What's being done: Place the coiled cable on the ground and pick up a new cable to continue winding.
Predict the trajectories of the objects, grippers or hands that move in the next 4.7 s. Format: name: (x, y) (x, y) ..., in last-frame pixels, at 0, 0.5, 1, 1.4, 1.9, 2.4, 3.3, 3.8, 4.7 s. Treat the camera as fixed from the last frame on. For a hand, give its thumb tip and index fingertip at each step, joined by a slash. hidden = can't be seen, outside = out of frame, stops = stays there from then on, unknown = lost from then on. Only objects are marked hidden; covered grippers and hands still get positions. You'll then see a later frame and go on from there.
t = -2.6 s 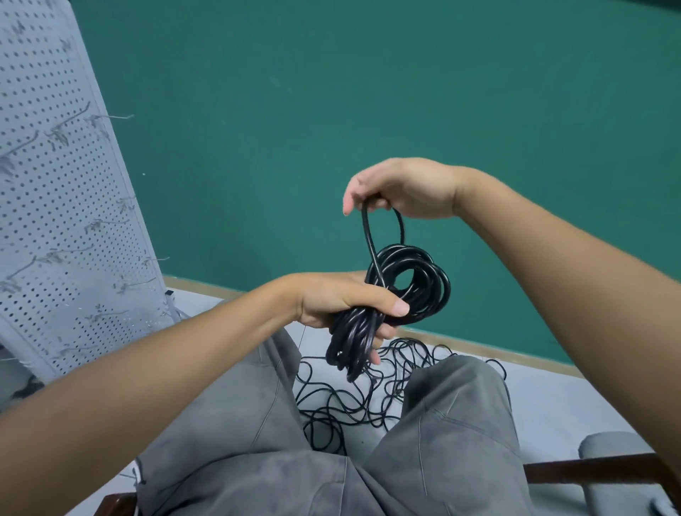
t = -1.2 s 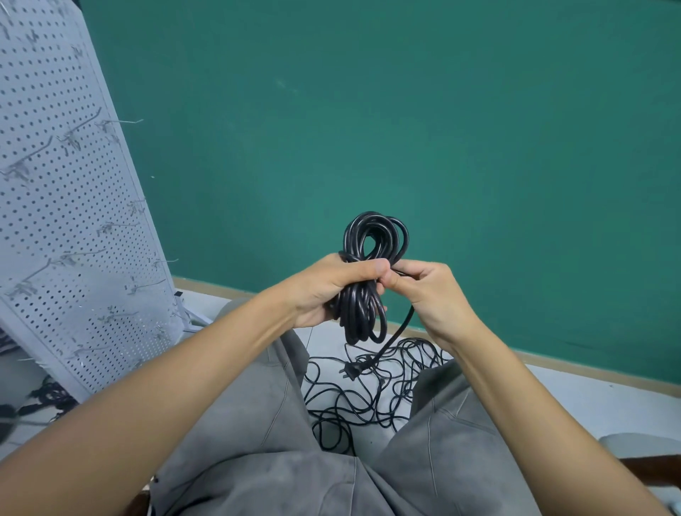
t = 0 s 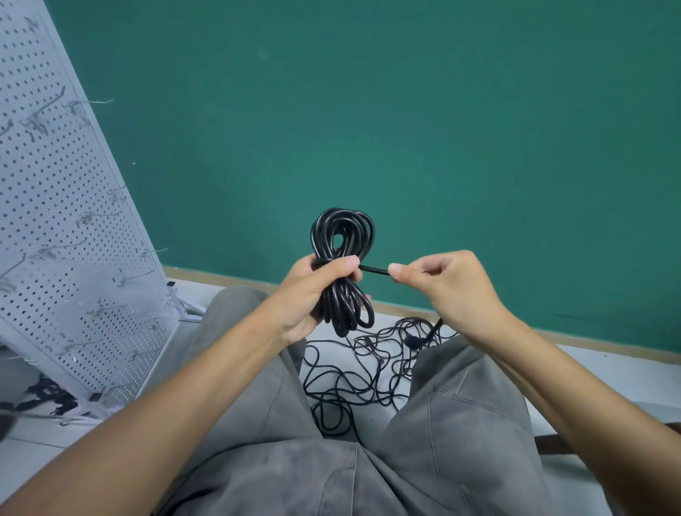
coiled black power cable: (344, 268) (345, 280) (388, 306) (390, 284) (368, 272) (353, 273) (361, 283) (351, 310) (338, 322)
left hand: (359, 264)/(354, 268) (369, 288)/(358, 282) (413, 317)/(389, 310) (415, 299)/(403, 301) (385, 261)/(386, 265) (373, 271)/(361, 257) (366, 262)/(372, 266) (352, 301)/(353, 288) (341, 315)/(343, 299)
right hand: (387, 264)/(397, 286) (394, 264)/(398, 275) (367, 220)/(372, 245) (419, 150)/(353, 234) (377, 260)/(356, 255) (361, 271)/(357, 272) (389, 273)/(383, 274) (365, 295)/(376, 311) (366, 303)/(367, 329)

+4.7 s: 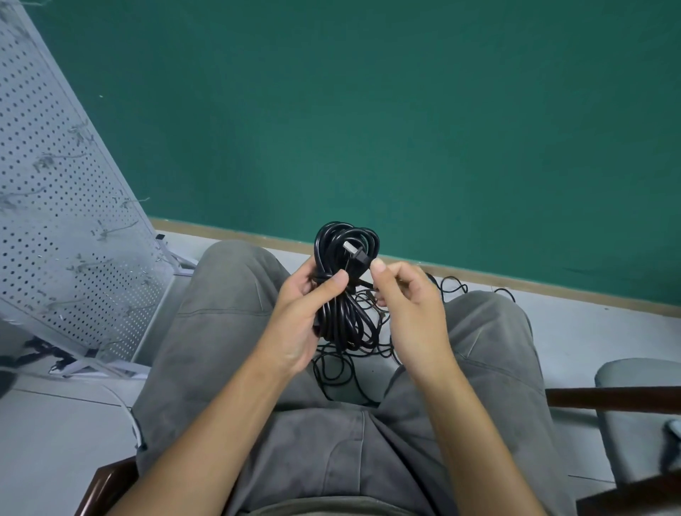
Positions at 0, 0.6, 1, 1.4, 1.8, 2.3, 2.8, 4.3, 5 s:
coiled black power cable: (344, 283) (344, 283) (338, 282) (342, 285) (345, 286) (351, 296) (357, 300) (351, 307) (355, 311)
left hand: (347, 275)/(348, 256) (347, 275)/(349, 256) (338, 271)/(340, 252) (344, 275)/(347, 257) (348, 278)/(352, 254) (348, 284)/(355, 262) (357, 288)/(368, 269) (328, 291)/(343, 273) (335, 285)/(347, 279)
right hand: (376, 261)/(377, 291) (385, 265)/(376, 260) (365, 275)/(359, 284) (366, 276)/(362, 262) (371, 279)/(366, 260) (371, 276)/(357, 271) (383, 277)/(369, 269) (368, 282)/(360, 295) (376, 284)/(365, 287)

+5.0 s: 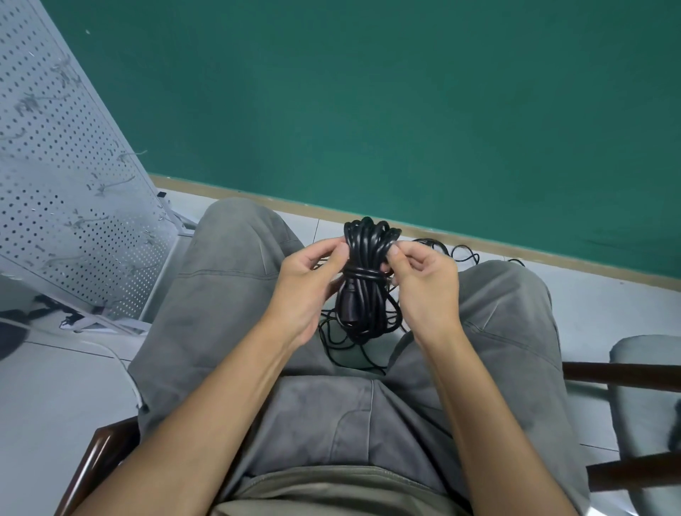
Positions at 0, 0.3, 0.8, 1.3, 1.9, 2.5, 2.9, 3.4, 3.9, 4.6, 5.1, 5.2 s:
coiled black power cable: (367, 277) (371, 283) (373, 285) (374, 282) (386, 280) (387, 290) (389, 281) (395, 252) (300, 143) (248, 227) (268, 237) (268, 240)
left hand: (346, 248)/(359, 242) (353, 258)/(353, 246) (359, 258)/(354, 249) (358, 253)/(354, 244) (376, 267)/(367, 244) (385, 278)/(372, 263) (373, 257)/(367, 250) (367, 196)/(363, 193) (280, 91)/(271, 95) (237, 205)/(231, 208) (257, 222)/(252, 221) (258, 225)/(253, 224)
right hand: (390, 249)/(379, 251) (391, 259)/(387, 277) (383, 266)/(369, 266) (374, 273)/(360, 259) (405, 254)/(388, 256) (403, 240)/(367, 258) (381, 250)/(418, 230) (395, 207)/(382, 190) (362, 125)/(356, 122) (310, 203)/(307, 203) (326, 233)/(324, 232) (329, 235)/(326, 235)

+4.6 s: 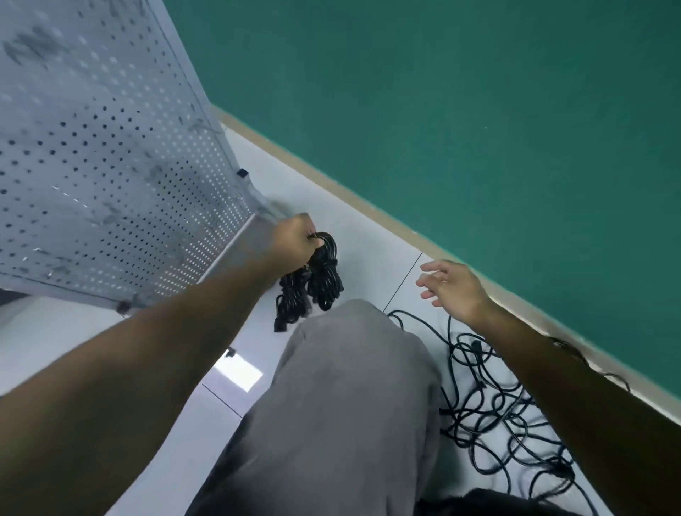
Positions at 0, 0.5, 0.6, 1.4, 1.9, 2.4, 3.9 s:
coiled black power cable: (323, 269) (349, 267) (346, 268) (368, 261) (368, 261) (368, 261) hidden
loose black power cable: (495, 410) (495, 410) (495, 410) (495, 410) (445, 382) (516, 322) outside
left hand: (319, 238)/(310, 239) (342, 244)/(336, 241) (342, 247)/(336, 243) (393, 330)/(395, 321) (413, 321)/(404, 314) (541, 245)/(535, 251) unknown
right hand: (423, 279)/(420, 273) (426, 299)/(423, 294) (427, 301)/(424, 296) (425, 324)/(425, 316) (429, 328)/(438, 301) (534, 264)/(532, 256) unknown

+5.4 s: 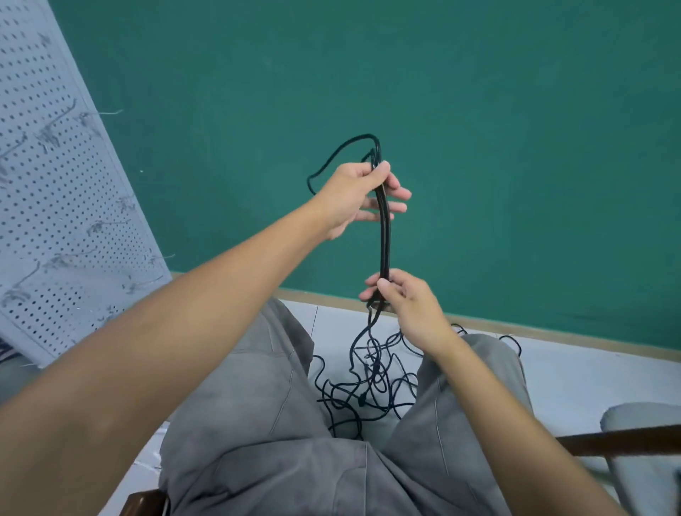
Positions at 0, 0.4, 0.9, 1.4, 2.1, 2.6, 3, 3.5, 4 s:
loose black power cable: (384, 245) (400, 264) (404, 251) (407, 254) (399, 268) (399, 267) (413, 259) (422, 245) (406, 283)
left hand: (386, 164)/(392, 188) (380, 234)/(408, 266) (412, 214)/(414, 216) (397, 198)/(403, 212) (409, 229)/(414, 242) (395, 192)/(402, 212) (338, 207)/(396, 246) (416, 252)/(412, 256) (368, 197)/(371, 206)
right hand: (380, 282)/(368, 285) (410, 221)/(400, 232) (426, 220)/(390, 241) (401, 247)/(396, 249) (434, 210)/(391, 233) (394, 260)/(391, 277) (407, 206)/(395, 224) (434, 190)/(416, 203) (503, 194)/(487, 213)

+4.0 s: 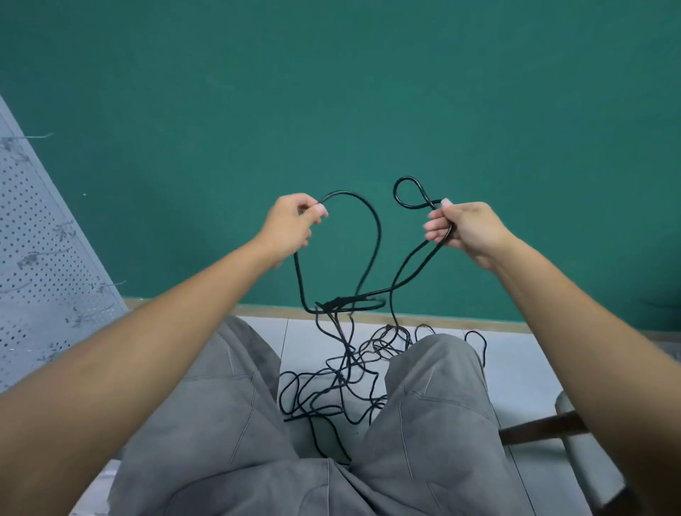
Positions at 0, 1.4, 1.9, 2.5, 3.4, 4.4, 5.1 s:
loose black power cable: (362, 293) (387, 252) (379, 266) (348, 287) (307, 303) (328, 266) (332, 280)
left hand: (318, 211)/(322, 219) (371, 261)/(379, 275) (350, 217)/(361, 237) (324, 285)/(342, 287) (299, 253)/(299, 262) (322, 239)/(319, 247) (315, 236)/(318, 253)
right hand: (444, 201)/(432, 219) (415, 186)/(402, 207) (388, 235)/(377, 241) (365, 261)/(365, 260) (313, 326)/(308, 329) (344, 288)/(335, 287) (346, 255)/(344, 261)

